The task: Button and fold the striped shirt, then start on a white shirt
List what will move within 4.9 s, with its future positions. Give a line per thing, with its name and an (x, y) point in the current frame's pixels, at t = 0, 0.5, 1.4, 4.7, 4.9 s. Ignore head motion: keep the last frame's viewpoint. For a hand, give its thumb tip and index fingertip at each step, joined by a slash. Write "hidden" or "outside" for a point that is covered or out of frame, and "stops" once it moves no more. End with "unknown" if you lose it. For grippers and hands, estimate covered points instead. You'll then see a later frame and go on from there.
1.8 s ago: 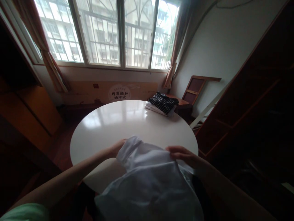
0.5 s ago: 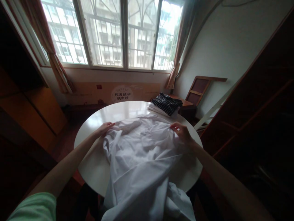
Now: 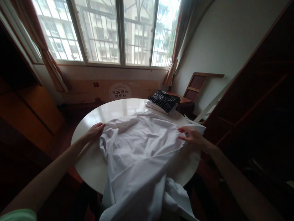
white long-sleeved shirt: (141, 158) (138, 159) (148, 157) (143, 157) (142, 156)
left hand: (107, 126)/(106, 128) (103, 120)/(101, 121) (108, 140)/(100, 147) unknown
right hand: (179, 137)/(178, 131) (185, 146)/(187, 147) (191, 148)/(196, 150) (161, 117)/(163, 120) (152, 121)/(153, 122)

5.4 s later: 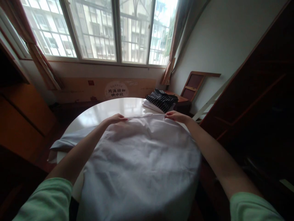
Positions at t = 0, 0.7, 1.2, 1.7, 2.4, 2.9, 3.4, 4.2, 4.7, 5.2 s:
white long-sleeved shirt: (142, 160) (137, 162) (139, 162) (136, 163) (136, 163) (139, 164) (138, 164) (135, 162) (136, 164) (135, 165)
left hand: (128, 121)/(122, 123) (121, 118)/(118, 122) (159, 117)/(157, 118) (158, 119)/(155, 123) (155, 111)/(155, 114) (125, 117)/(122, 112) (110, 124)/(109, 122) (121, 118)/(120, 118) (118, 122)/(118, 122) (117, 120)/(118, 119)
right hand: (165, 119)/(165, 120) (173, 124)/(175, 126) (168, 119)/(168, 122) (188, 131)/(190, 141) (194, 143)/(195, 148) (203, 137)/(203, 138) unknown

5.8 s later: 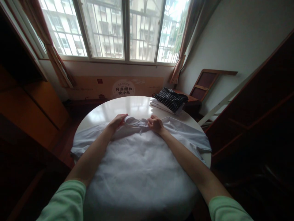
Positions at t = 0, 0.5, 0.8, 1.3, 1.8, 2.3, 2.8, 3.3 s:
left hand: (129, 115)/(129, 119) (130, 120)/(131, 118) (130, 126)/(132, 122) (129, 112)/(130, 114) (130, 114)/(128, 107) (126, 120)/(123, 118) (122, 117)/(121, 117) (125, 119)/(124, 118)
right hand: (149, 122)/(148, 123) (150, 121)/(148, 121) (147, 125)/(146, 118) (150, 116)/(150, 117) (151, 113)/(152, 107) (152, 120)/(153, 116) (163, 119)/(165, 119) (153, 121)/(151, 118)

